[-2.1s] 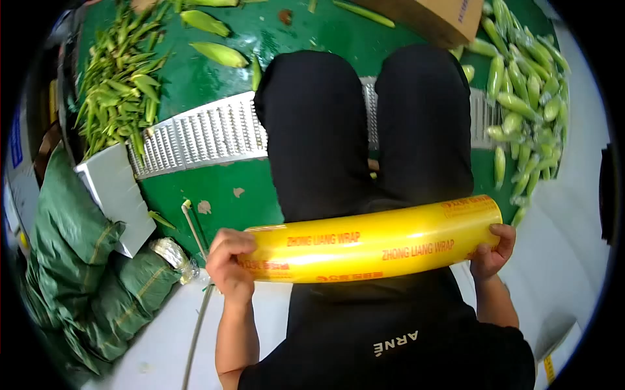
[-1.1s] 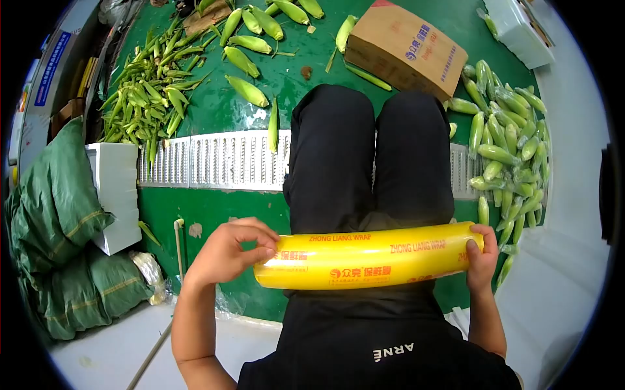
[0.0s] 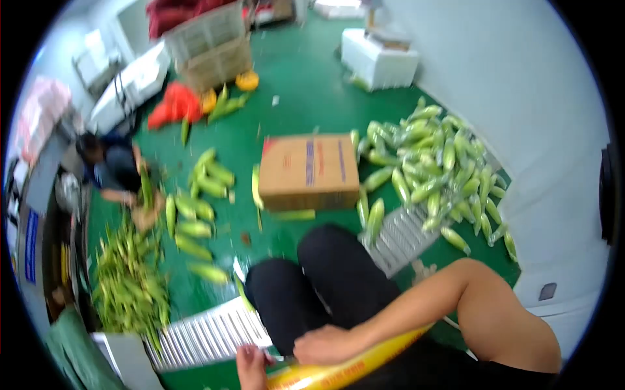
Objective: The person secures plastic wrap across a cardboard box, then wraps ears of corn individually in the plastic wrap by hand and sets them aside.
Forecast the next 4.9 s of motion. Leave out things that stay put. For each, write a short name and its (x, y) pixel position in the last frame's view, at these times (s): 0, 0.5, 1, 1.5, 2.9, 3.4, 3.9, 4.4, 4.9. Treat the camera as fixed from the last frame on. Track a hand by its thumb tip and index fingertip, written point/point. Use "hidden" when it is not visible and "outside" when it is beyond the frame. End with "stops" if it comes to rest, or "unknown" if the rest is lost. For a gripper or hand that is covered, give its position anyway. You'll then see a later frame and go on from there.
yellow roll of plastic wrap: (350, 367) (378, 341) (379, 346) (362, 354) (373, 348) (390, 341) (386, 342) (368, 353) (387, 316)
left hand: (255, 347)/(255, 348) (304, 355)/(300, 351) (317, 347)/(310, 348) (320, 347)/(308, 338) (366, 324)/(360, 323) (362, 321)/(356, 323) (358, 335)/(352, 318) (295, 357)/(292, 358) (260, 334)/(264, 337)
right hand: (301, 362)/(307, 357) (297, 355)/(296, 346) (337, 361)/(344, 345) (331, 340)/(335, 336) (374, 323)/(377, 317) (394, 312)/(400, 298) (400, 293)/(404, 289) (415, 297)/(417, 296) (464, 256)/(458, 258)

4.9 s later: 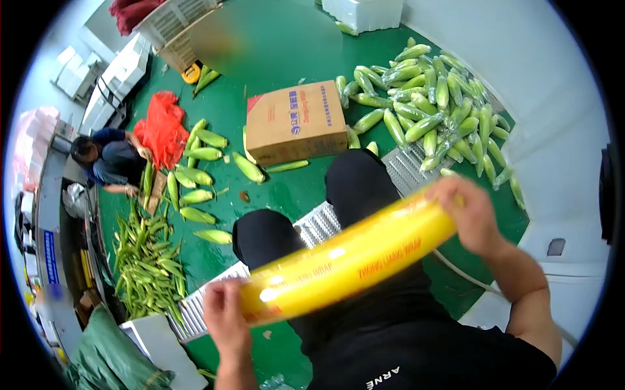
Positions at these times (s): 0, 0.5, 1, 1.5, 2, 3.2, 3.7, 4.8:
yellow roll of plastic wrap: (347, 261) (298, 91) stops
small wooden stool: hidden (339, 280) (339, 280) (339, 280) (339, 280) hidden hidden (343, 259)
left hand: (229, 282)/(234, 286) (242, 81)/(243, 85) (258, 88)/(257, 91) (258, 126)/(258, 124) (262, 164)/(260, 144) (296, 293)/(292, 289) (306, 283)/(302, 287) (300, 265)/(307, 266)
right hand: (438, 195)/(433, 197) (331, 49)/(329, 53) (318, 72)/(320, 75) (337, 109)/(334, 107) (336, 126)/(329, 120) (405, 267)/(419, 262) (398, 282)/(408, 282) (384, 232)/(391, 214)

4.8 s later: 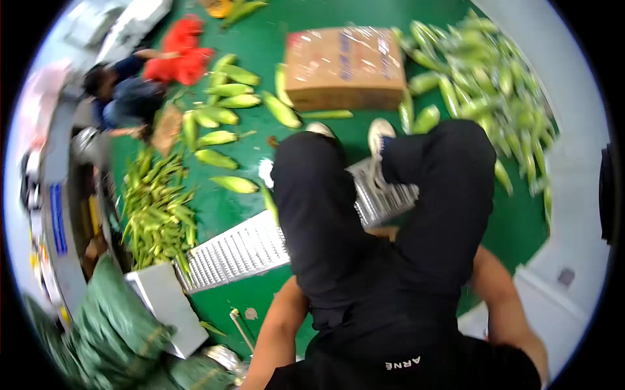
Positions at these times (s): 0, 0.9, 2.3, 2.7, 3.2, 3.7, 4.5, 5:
small wooden stool: (383, 235) (363, 226) (356, 146) stops
ear of corn in green husk: (280, 110) (280, 110) (364, 48) (355, 49) (340, 55) (342, 68) (349, 63) (350, 119)
left hand: (331, 232)/(338, 233) (329, 221)/(330, 227) (354, 56)/(362, 40) (345, 58)/(355, 43) (309, 70)/(307, 64) (338, 69)/(337, 65) (339, 72)/(344, 56) (329, 119)/(349, 132)
right hand: (439, 219)/(446, 198) (427, 178)/(431, 180) (401, 60)/(402, 65) (372, 44)/(373, 46) (357, 65)/(352, 45) (353, 78)/(353, 67) (348, 68)/(352, 69) (337, 66)/(325, 51)

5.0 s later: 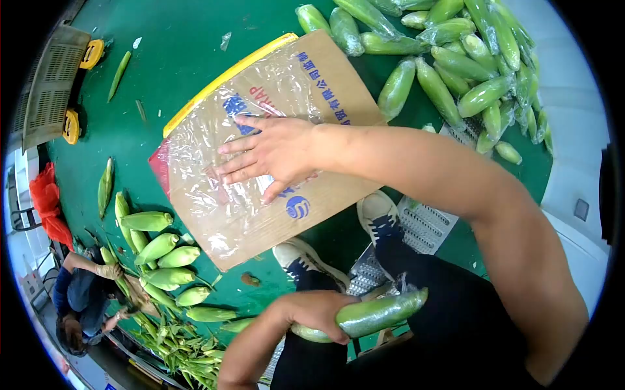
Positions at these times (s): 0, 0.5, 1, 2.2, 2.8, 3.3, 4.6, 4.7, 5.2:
ear of corn in green husk: (361, 317) (253, 258) (272, 260) hidden hidden hidden hidden hidden hidden
ear of corn in green husk: hidden hidden hidden (158, 232) (259, 151) (246, 161) (293, 193) (291, 196) (341, 298)
left hand: (340, 344)/(362, 312) (263, 329)/(232, 248) (210, 260)/(221, 217) (190, 229)/(174, 231) (254, 180)/(245, 129) (236, 221)/(214, 205) (273, 213)/(260, 178) (278, 225)/(267, 190) (323, 328)/(333, 287)
right hand: (267, 200)/(224, 180) (328, 299)/(285, 243) (303, 283)/(274, 212) (343, 127)/(364, 122) (276, 134)/(279, 113) (288, 154)/(257, 125) (279, 197)/(287, 170) (259, 176)/(246, 152) (314, 264)/(271, 216)

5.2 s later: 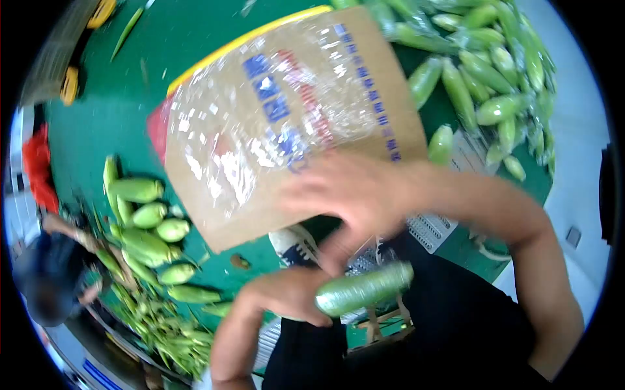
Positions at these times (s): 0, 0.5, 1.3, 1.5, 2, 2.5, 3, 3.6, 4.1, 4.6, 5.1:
ear of corn in green husk: (347, 294) (276, 234) (450, 90) stops
ear of corn in green husk: hidden hidden (153, 223) (177, 171) (289, 103) (265, 110) (301, 178) (273, 99) (338, 228) (324, 271) (299, 247)
left hand: (324, 325)/(338, 281) (222, 240)/(213, 194) (169, 229)/(147, 218) (193, 182)/(150, 143) (288, 126)/(282, 66) (249, 188)/(223, 159) (237, 207)/(228, 188) (259, 119)/(241, 65) (316, 260)/(314, 225) (277, 287)/(284, 243) (210, 281)/(215, 233)
right hand: (328, 256)/(284, 196) (320, 312)/(287, 225) (380, 95)/(396, 96) (346, 108)/(370, 101) (379, 52)/(361, 49) (301, 116)/(288, 65) (323, 195)/(300, 143) (274, 121)/(270, 78) (269, 150)/(231, 124) (368, 292)/(347, 253) (303, 314)/(273, 247)

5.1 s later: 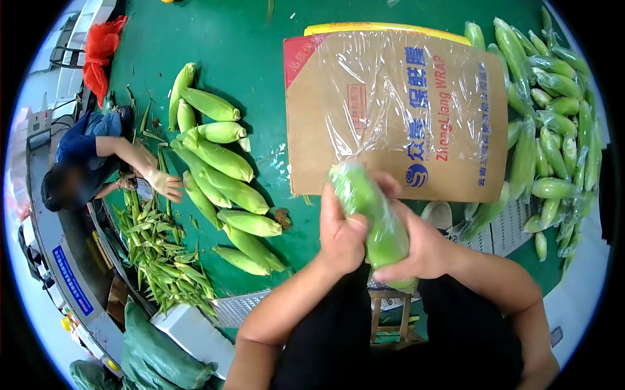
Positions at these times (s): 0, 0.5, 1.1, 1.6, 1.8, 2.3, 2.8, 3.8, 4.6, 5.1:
ear of corn in green husk: (373, 222) (467, 184) (543, 144) stops
ear of corn in green husk: hidden (216, 184) (436, 103) (427, 78) (419, 141) (408, 160) (427, 115) (426, 201) (417, 75) (409, 137)
left hand: (334, 209)/(341, 169) (241, 176)/(214, 178) (422, 122)/(435, 79) (338, 105)/(337, 96) (347, 146)/(346, 143) (370, 125)/(363, 132) (339, 125)/(353, 113) (406, 221)/(410, 187) (344, 85)/(341, 63) (322, 143)/(323, 123)
right hand: (391, 276)/(378, 207) (528, 147)/(524, 149) (451, 112)/(459, 87) (443, 118)/(448, 68) (443, 169)/(427, 122) (428, 175)/(420, 139) (439, 161)/(455, 116) (441, 214)/(449, 176) (439, 112)/(447, 65) (436, 162)/(427, 124)

